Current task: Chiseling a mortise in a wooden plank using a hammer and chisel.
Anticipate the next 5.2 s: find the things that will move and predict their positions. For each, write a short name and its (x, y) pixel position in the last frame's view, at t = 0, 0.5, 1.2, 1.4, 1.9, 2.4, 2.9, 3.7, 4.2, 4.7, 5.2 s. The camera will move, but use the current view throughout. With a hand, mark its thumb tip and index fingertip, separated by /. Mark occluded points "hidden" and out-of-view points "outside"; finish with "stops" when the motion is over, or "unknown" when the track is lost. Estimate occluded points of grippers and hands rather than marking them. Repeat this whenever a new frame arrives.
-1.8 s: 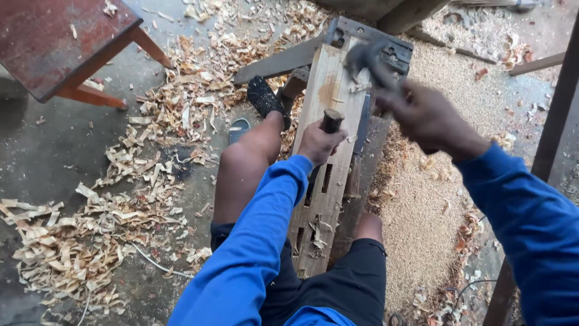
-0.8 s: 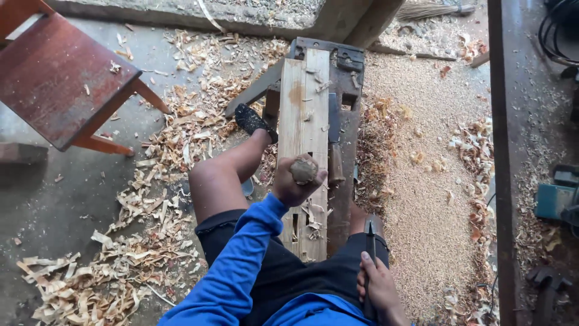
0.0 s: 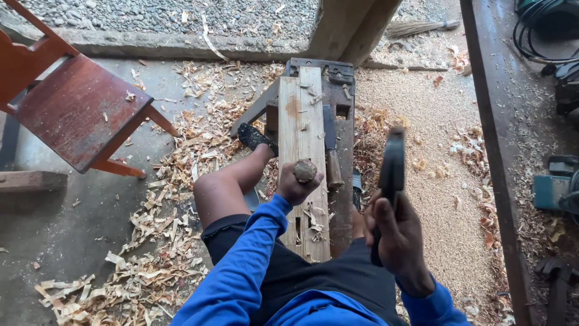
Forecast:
wooden-handled chisel: (303, 173) (298, 139) (302, 205) (286, 181) (300, 202) (306, 204) (281, 181) (289, 209) (296, 212) (287, 174) (301, 222)
claw hammer: (389, 181) (353, 207) (370, 246) (376, 247) (371, 238) (365, 229) (366, 240) (364, 242) (297, 244) (323, 227) (364, 246)
left hand: (322, 176)/(314, 177) (317, 144)/(311, 148) (320, 197)/(312, 198) (305, 169)/(297, 171) (320, 200)/(310, 198) (329, 202)/(317, 199) (317, 200)/(303, 202) (315, 207)/(304, 209) (316, 217)/(305, 218) (311, 178)/(301, 179) (318, 253)/(318, 245)
right hand: (378, 202)/(368, 206) (342, 222)/(352, 227) (365, 249)/(363, 264) (369, 247)/(365, 261) (367, 249)/(363, 244) (357, 237)/(356, 243) (362, 248)/(358, 260) (358, 249)/(357, 262) (315, 272)/(322, 252) (323, 250)/(336, 244) (354, 256)/(357, 268)

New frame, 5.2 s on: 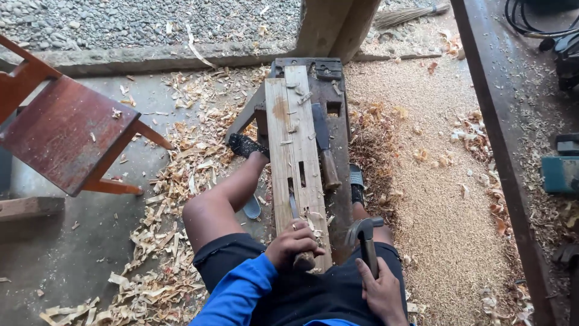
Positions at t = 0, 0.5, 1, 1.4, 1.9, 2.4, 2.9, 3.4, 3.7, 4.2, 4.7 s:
wooden-handled chisel: (299, 231) (301, 235) (304, 185) (305, 240) (303, 235) (296, 220) (301, 238) (301, 231) (304, 237) (301, 227) (308, 221)
claw hammer: (368, 250) (364, 246) (365, 240) (369, 245) (368, 247) (360, 252) (361, 249) (356, 253) (351, 325) (325, 277) (348, 270)
left hand: (318, 262)/(316, 254) (319, 264)/(316, 258) (322, 240)/(331, 236) (315, 267)/(325, 269) (314, 252)/(320, 245) (311, 255)/(319, 252) (319, 272)/(322, 263) (318, 250)/(315, 244) (317, 256)/(318, 247) (315, 255)/(320, 247) (323, 220)/(311, 218)
right hand: (358, 261)/(362, 273) (355, 257)/(360, 270) (356, 251)/(361, 262) (359, 252)/(362, 266) (358, 256)/(361, 269) (351, 262)/(355, 270) (352, 261)/(356, 270) (349, 269)/(355, 272) (354, 298)/(353, 287) (341, 299)/(346, 285) (342, 290)/(351, 278)

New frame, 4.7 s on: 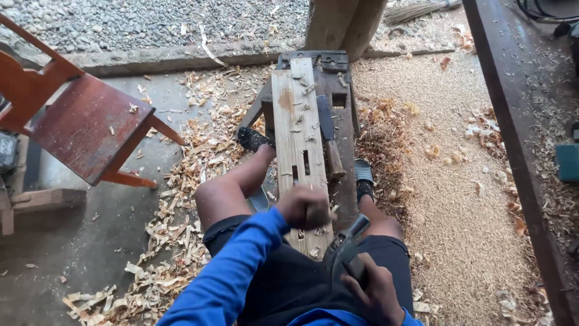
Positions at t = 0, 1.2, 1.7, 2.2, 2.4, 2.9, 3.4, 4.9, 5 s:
wooden-handled chisel: (312, 210) (305, 221) (304, 220) (305, 138) (311, 219) (306, 219) (302, 211) (306, 223) (308, 222)
claw hammer: (351, 259) (333, 271) (342, 314) (349, 228) (352, 265) (338, 264) (324, 262) (341, 307) (343, 311)
left hand: (327, 210)/(315, 208) (323, 238)/(319, 232) (322, 234)/(318, 230) (327, 150)/(315, 148) (326, 225)/(320, 222) (314, 239)/(320, 234) (312, 230)/(319, 226) (324, 239)/(321, 237) (324, 239)/(324, 237)
right hand: (344, 278)/(353, 267) (338, 283)/(351, 266) (344, 303)/(347, 288) (344, 246)/(348, 241) (346, 276)/(350, 268) (341, 276)/(346, 262) (336, 275)/(343, 260) (344, 316)/(350, 287) (345, 308)/(350, 288)

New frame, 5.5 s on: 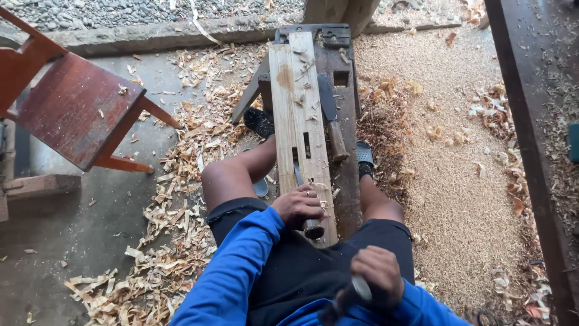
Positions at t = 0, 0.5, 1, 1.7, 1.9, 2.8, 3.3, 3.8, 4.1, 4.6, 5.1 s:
wooden-handled chisel: (306, 204) (306, 203) (304, 184) (303, 194) (304, 195) (292, 195) (292, 129) (285, 126) (308, 140) (305, 143) (305, 152)
claw hammer: (351, 295) (342, 263) (325, 216) (354, 309) (326, 232) (365, 219) (362, 217) (353, 216) (354, 202) (339, 143) (341, 153)
left hand: (321, 217)/(322, 214) (314, 215)/(321, 212) (316, 175)/(315, 171) (322, 206)/(316, 204) (317, 205)/(319, 201) (327, 193)/(309, 177) (315, 135)/(301, 124) (308, 120)/(294, 121) (324, 133)/(315, 126) (322, 141)/(316, 129) (322, 157)/(317, 147)
right hand: (351, 286)/(354, 266) (340, 255)/(344, 244) (333, 223)/(340, 214) (331, 311)/(343, 282) (334, 246)/(341, 233) (356, 228)/(355, 237) (352, 223)/(352, 234) (343, 226)/(344, 233) (349, 215)/(350, 216) (337, 158)/(352, 155) (342, 171)/(352, 171)

